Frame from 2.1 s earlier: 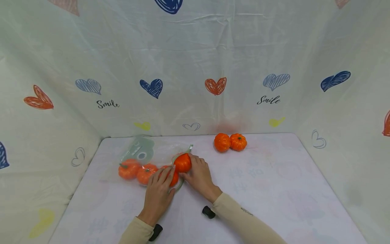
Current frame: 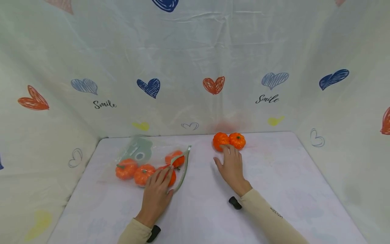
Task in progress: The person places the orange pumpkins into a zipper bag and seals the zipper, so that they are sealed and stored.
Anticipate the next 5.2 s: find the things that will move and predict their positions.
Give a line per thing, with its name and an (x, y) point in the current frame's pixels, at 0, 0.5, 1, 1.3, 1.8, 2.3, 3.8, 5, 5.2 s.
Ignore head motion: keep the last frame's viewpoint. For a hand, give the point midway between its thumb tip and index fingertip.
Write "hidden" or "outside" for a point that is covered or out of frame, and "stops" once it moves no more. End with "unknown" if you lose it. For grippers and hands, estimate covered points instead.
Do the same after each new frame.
small orange pumpkin: (237, 141) (237, 141) (237, 141) (236, 141) (236, 141) (243, 143) (239, 161) (215, 169) (210, 168)
right hand: (215, 154) (238, 145) (239, 144) (238, 143) (237, 144) (245, 146) (243, 165) (217, 173) (212, 172)

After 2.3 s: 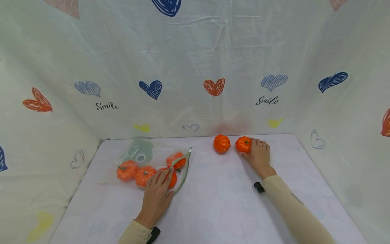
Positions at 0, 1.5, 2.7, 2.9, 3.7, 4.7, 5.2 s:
small orange pumpkin: (244, 145) (240, 162) (216, 170) (211, 170) (192, 166) (184, 165) (183, 164)
right hand: (246, 148) (243, 167) (217, 174) (213, 173) (193, 169) (183, 167) (182, 165)

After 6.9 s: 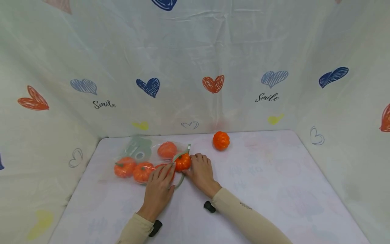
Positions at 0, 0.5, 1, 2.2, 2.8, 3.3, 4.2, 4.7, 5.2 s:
small orange pumpkin: (182, 162) (181, 161) (177, 159) (173, 158) stops
small orange pumpkin: (221, 140) (221, 140) (221, 140) (221, 141) (220, 141) (220, 142) (209, 156) (198, 163) (191, 166)
right hand: (184, 165) (183, 165) (182, 163) (223, 144) (222, 142) (221, 144) (210, 160) (199, 166) (191, 169)

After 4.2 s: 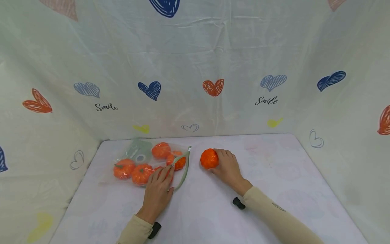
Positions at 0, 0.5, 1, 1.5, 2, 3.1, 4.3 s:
small orange pumpkin: (210, 159) (199, 165) (191, 168) (186, 168) (183, 166) (182, 164) (180, 163)
right hand: (210, 162) (199, 168) (191, 171) (186, 171) (181, 168) stops

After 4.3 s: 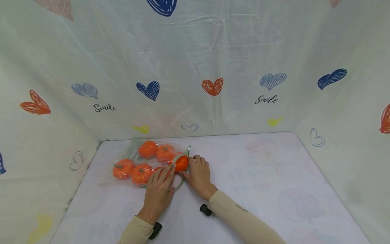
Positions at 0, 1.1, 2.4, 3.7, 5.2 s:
left hand: (172, 179) (172, 179) (178, 183) (179, 149) (186, 149)
right hand: (181, 166) (179, 165) (192, 162) (192, 153) (189, 154)

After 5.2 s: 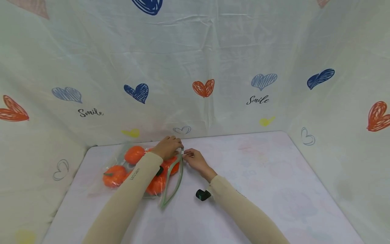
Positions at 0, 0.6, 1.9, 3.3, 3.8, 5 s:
left hand: (179, 152) (177, 153) (176, 147) (173, 145) (171, 144) (166, 140)
right hand: (181, 157) (177, 156) (177, 160) (175, 181) (176, 191) (182, 211)

